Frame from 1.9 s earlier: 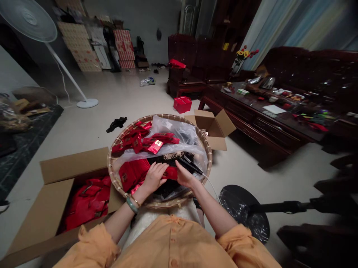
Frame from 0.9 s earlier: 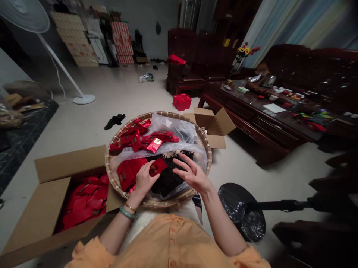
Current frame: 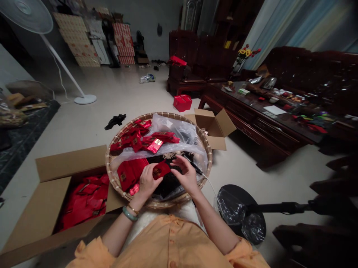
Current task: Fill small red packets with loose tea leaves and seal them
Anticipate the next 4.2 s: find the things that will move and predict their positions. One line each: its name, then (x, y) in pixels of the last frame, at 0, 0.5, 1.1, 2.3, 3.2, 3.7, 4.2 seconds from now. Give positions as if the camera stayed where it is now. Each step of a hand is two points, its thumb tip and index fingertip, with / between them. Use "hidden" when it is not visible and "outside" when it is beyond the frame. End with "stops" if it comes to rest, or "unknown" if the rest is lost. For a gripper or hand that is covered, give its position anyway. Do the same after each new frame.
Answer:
right hand: (172, 169)/(176, 157) (177, 179)/(189, 156) (181, 173)/(188, 153) (167, 169)/(168, 170) (167, 167)/(166, 166) (167, 168)/(169, 170) (171, 159)/(166, 166)

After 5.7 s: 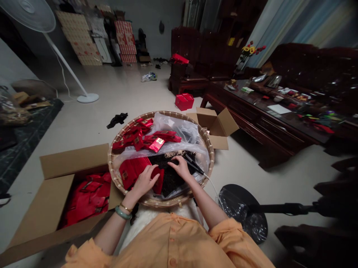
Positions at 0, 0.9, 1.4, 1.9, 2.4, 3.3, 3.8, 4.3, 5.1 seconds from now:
red foil tea packet with gold label: (158, 179) (157, 175) (170, 160) (169, 160) (171, 160) (173, 163) (172, 164) stops
handful of dark loose tea leaves: hidden (178, 161) (184, 144) (178, 146) (175, 149) hidden hidden hidden hidden
left hand: (158, 174)/(159, 166) (155, 171)/(157, 170) (172, 157)/(171, 157) (174, 158)/(174, 158) (174, 158)/(174, 158) (172, 158)/(174, 158) (169, 161)/(172, 161) (170, 164)/(173, 161) (167, 167)/(172, 162)
right hand: (169, 163)/(172, 161) (183, 154)/(180, 154) (191, 136)/(187, 137) (183, 137)/(180, 138) (180, 138)/(172, 143) (178, 155)/(175, 151) (177, 159)/(173, 158) (175, 165)/(173, 163) (172, 169)/(172, 163)

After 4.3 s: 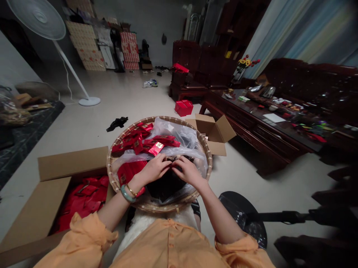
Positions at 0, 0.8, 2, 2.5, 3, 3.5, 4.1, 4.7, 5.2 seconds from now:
red foil tea packet with gold label: (170, 167) (169, 169) (170, 166) (163, 171) (164, 177) (166, 184) (165, 176) (166, 168) (160, 172)
left hand: (169, 167)/(172, 165) (166, 171)/(171, 165) (172, 179)/(170, 173) (168, 177)/(167, 170) (168, 180)/(169, 172) (169, 164)/(169, 170) (174, 177)/(173, 171) (172, 174)/(170, 167) (165, 173)/(165, 168)
right hand: (174, 169)/(172, 167) (171, 173)/(171, 166) (172, 167)/(171, 168) (171, 172)/(168, 171) (170, 179)/(169, 181) (169, 164)/(170, 164) (173, 161)/(172, 161) (170, 167)/(166, 164) (166, 171)/(166, 171)

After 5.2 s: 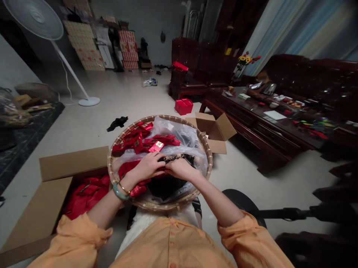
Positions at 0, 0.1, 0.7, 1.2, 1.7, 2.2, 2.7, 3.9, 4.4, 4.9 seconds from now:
red foil tea packet with gold label: (160, 170) (160, 171) (162, 170) (164, 170) (165, 169) (164, 168) (165, 168) (165, 168) (161, 171) (164, 163)
left hand: (165, 172)/(166, 167) (163, 172)/(164, 168) (161, 167)/(163, 165) (162, 167)/(161, 168) (162, 167)/(162, 170) (163, 167)/(167, 168) (163, 167)/(164, 170) (163, 159)/(160, 157) (163, 159)/(161, 158) (164, 161)/(163, 160)
right hand: (166, 170)/(167, 170) (165, 170)/(166, 169) (168, 167)/(165, 166) (174, 169)/(167, 161) (173, 169)/(169, 165) (172, 156)/(171, 153) (168, 156)/(164, 153) (169, 156)/(168, 154) (168, 160)/(167, 156) (168, 160)/(165, 160)

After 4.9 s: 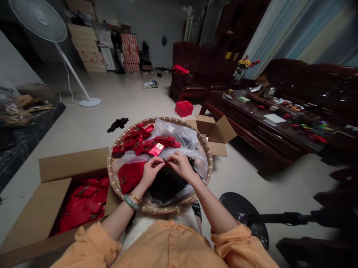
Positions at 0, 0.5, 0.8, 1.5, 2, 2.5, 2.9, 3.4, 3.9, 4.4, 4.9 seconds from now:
red foil tea packet with gold label: (164, 165) (164, 165) (165, 166) (166, 175) (164, 183) (166, 184) (163, 182) (162, 181) (163, 186) stops
black corded handheld heat sealer: (199, 176) (199, 176) (199, 176) (199, 176) (199, 176) (199, 176) (189, 167) (189, 165) (174, 169) stops
left hand: (164, 164)/(163, 162) (161, 166)/(165, 162) (160, 168)/(164, 165) (164, 163)/(165, 162) (169, 169)/(169, 172) (173, 179)/(173, 175) (171, 178)/(171, 174) (171, 178)/(169, 173) (174, 183)/(171, 179) (174, 186)/(172, 181) (174, 187)/(172, 182)
right hand: (168, 163)/(166, 163) (168, 162)/(164, 162) (168, 165)/(164, 167) (167, 164)/(168, 165) (166, 166)/(167, 168) (170, 164)/(170, 166) (187, 170)/(189, 165) (187, 168)/(187, 161) (174, 172)/(171, 166) stops

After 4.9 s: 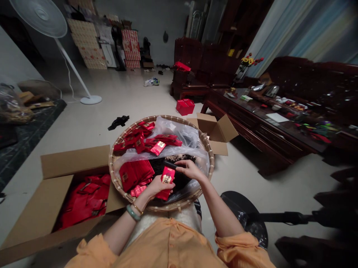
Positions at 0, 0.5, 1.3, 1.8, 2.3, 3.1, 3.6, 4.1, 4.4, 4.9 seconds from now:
red foil tea packet with gold label: (166, 183) (165, 183) (164, 184) (163, 184) (164, 184) (168, 181) (155, 145) stops
red foil tea packet with gold label: hidden hidden hidden hidden hidden hidden (135, 171) (137, 172) (157, 169) (162, 178)
black corded handheld heat sealer: (177, 167) (177, 168) (177, 169) (178, 169) (191, 169) (193, 173) stops
left hand: (176, 186)/(174, 180) (175, 185)/(173, 179) (163, 168)/(173, 178) (162, 167)/(171, 180) (166, 168)/(164, 169) (162, 164)/(161, 169) (140, 178)/(134, 170) (132, 179)/(134, 173) (157, 174)/(158, 168) (164, 175)/(164, 179)
right hand: (176, 169)/(173, 165) (176, 170)/(174, 165) (176, 171)/(173, 166) (178, 170)/(175, 166) (191, 173)/(191, 165) (174, 166)/(173, 170) (177, 169)/(174, 171) (174, 172)/(172, 173) (160, 182)/(159, 171) (172, 173)/(169, 162)

